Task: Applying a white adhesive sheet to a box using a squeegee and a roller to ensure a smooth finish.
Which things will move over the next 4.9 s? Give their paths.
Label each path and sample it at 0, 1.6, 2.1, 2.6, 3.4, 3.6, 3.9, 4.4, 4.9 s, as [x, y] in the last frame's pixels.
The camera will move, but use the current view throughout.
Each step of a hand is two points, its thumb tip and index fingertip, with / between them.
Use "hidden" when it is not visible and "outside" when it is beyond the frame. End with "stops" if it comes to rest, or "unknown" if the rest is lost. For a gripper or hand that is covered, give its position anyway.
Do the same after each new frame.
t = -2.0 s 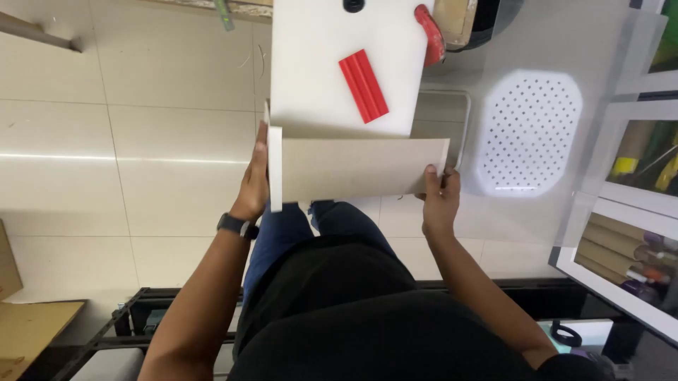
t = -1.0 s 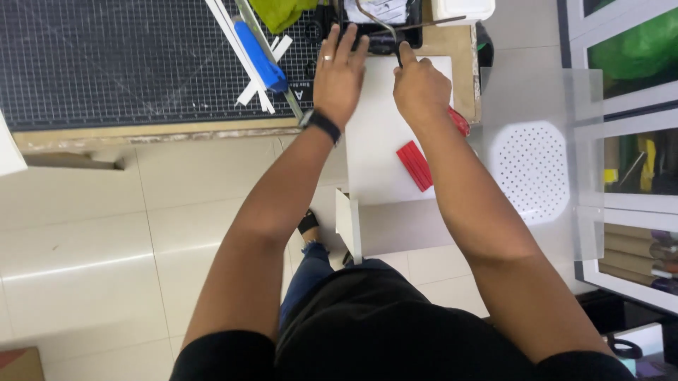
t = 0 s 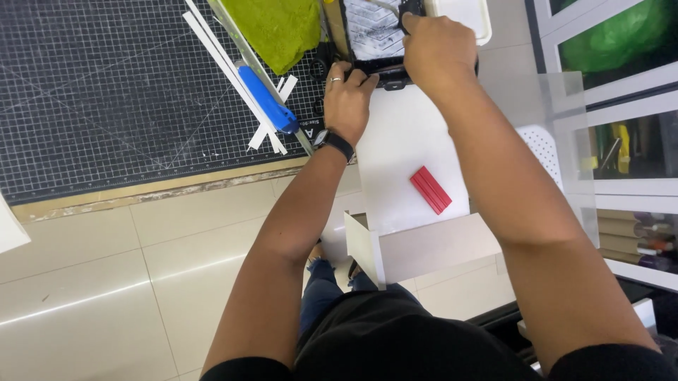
beige box with white end panel: [426, 249] [426, 249] [426, 249] [426, 249] [440, 249] [443, 248] stops
paint roller with black handle: [403, 13] hidden [397, 27] [454, 57] [497, 264] [453, 265] [523, 254] [542, 248] [530, 243]
red plastic squeegee: [430, 189] [430, 189] [435, 196] [409, 131] [409, 131] hidden hidden hidden hidden
left hand: [360, 85]/[375, 74] [353, 93]/[370, 70] [423, 202]/[431, 189] [370, 242]/[355, 196] [405, 274]/[362, 247] [402, 270]/[360, 246] [405, 271]/[362, 248] stops

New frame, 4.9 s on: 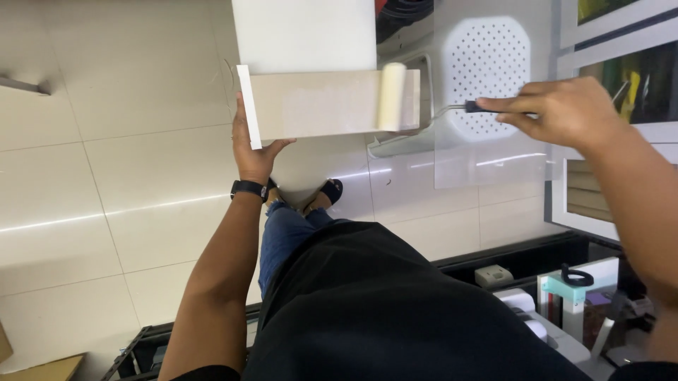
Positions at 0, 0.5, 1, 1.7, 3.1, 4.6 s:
beige box with white end panel: [326, 104] [326, 104] [331, 102] [327, 99] [311, 104] [326, 104]
paint roller with black handle: [440, 111] [440, 103] [461, 101] [440, 149] [372, 123] [354, 129]
right hand: [493, 114]/[471, 102] [495, 105]/[474, 91] [519, 103]/[499, 89] [466, 205]/[470, 183] [431, 125]/[413, 113] [411, 135]/[393, 118]

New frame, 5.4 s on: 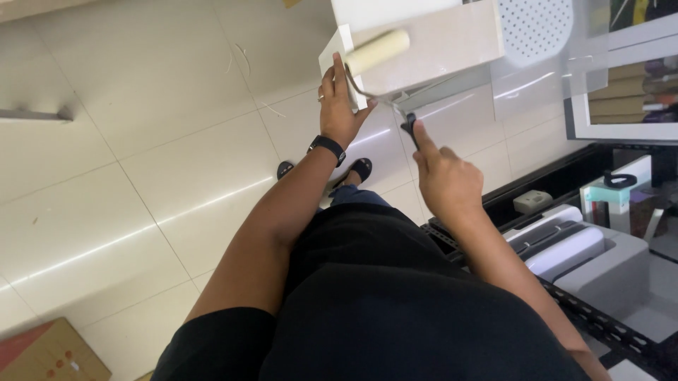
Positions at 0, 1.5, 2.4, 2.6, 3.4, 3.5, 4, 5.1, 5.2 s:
paint roller with black handle: [387, 97] [384, 90] [383, 70] [391, 93] [393, 116] [394, 114] [409, 103] [487, 57] [464, 58]
right hand: [418, 160]/[420, 128] [415, 139]/[417, 108] [415, 127]/[417, 94] [424, 136]/[425, 106] [430, 165]/[429, 133] [428, 159]/[426, 128] [456, 154]/[452, 121] [560, 42]/[536, 34] [534, 42]/[511, 35]

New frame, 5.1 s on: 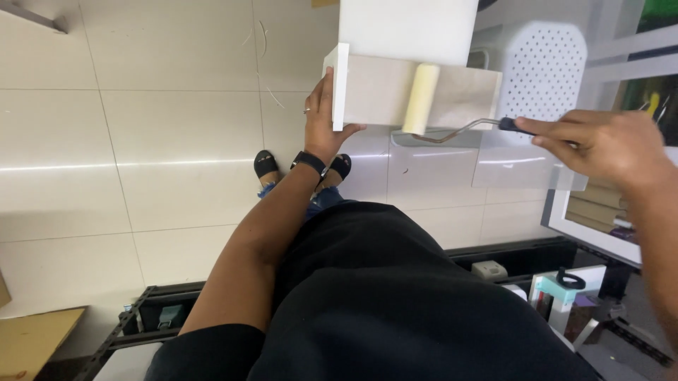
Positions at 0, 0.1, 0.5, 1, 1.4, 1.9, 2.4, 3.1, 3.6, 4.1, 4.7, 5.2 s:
beige box with white end panel: [408, 95] [416, 95] [421, 94] [418, 95] [421, 94] [425, 96] [423, 94] [422, 95] [420, 94] stops
paint roller with black handle: [468, 127] [445, 120] [440, 113] [493, 122] [433, 105] [438, 124] [507, 142] [503, 163] hidden hidden hidden hidden
left hand: [366, 125]/[326, 72] [368, 123]/[327, 71] [370, 121]/[328, 71] [367, 122]/[327, 70] [366, 118]/[327, 70] [362, 117]/[326, 67] [366, 118]/[326, 69] [365, 118]/[325, 66] [366, 126]/[325, 68] [326, 108]/[324, 80] [333, 74]/[338, 63] [316, 107]/[334, 106]
right hand: [535, 139]/[518, 123] [512, 130]/[494, 116] [505, 117]/[486, 107] [563, 132]/[544, 115] [520, 108]/[500, 92] [521, 139]/[506, 131] [573, 173]/[559, 151] [539, 215]/[545, 197] outside outside [355, 148]/[347, 133] [357, 150]/[346, 133]

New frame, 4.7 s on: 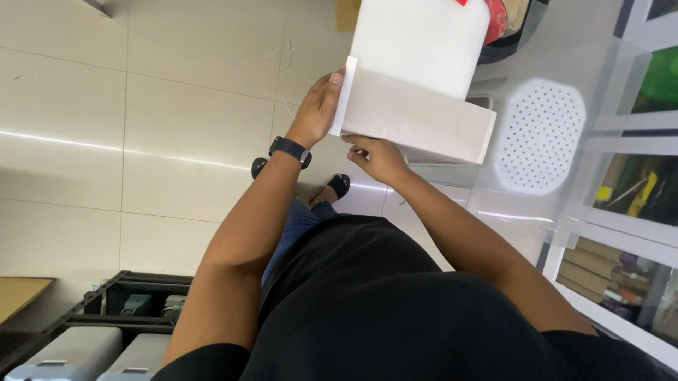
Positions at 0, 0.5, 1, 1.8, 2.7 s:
beige box with white end panel: [411, 115] [414, 114] [396, 122] stops
left hand: [337, 72]/[346, 69] [316, 98]/[335, 107] [283, 4]/[292, 26] outside outside
right hand: [350, 154]/[345, 139] [351, 156]/[344, 139] [359, 153]/[354, 149] outside outside

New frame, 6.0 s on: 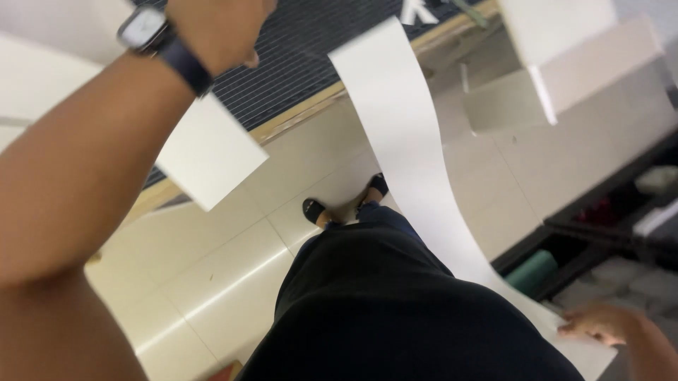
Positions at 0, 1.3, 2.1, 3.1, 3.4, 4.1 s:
long white adhesive sheet: [422, 185] outside outside [627, 45] [604, 61] [587, 70]
left hand: [271, 69]/[273, 19] outside outside [592, 45]/[594, 16] [567, 57]/[577, 24] [552, 58]/[570, 24]
right hand: [556, 326]/[553, 320] outside outside [613, 86]/[606, 96] [590, 101]/[589, 117] [571, 109]/[572, 124]

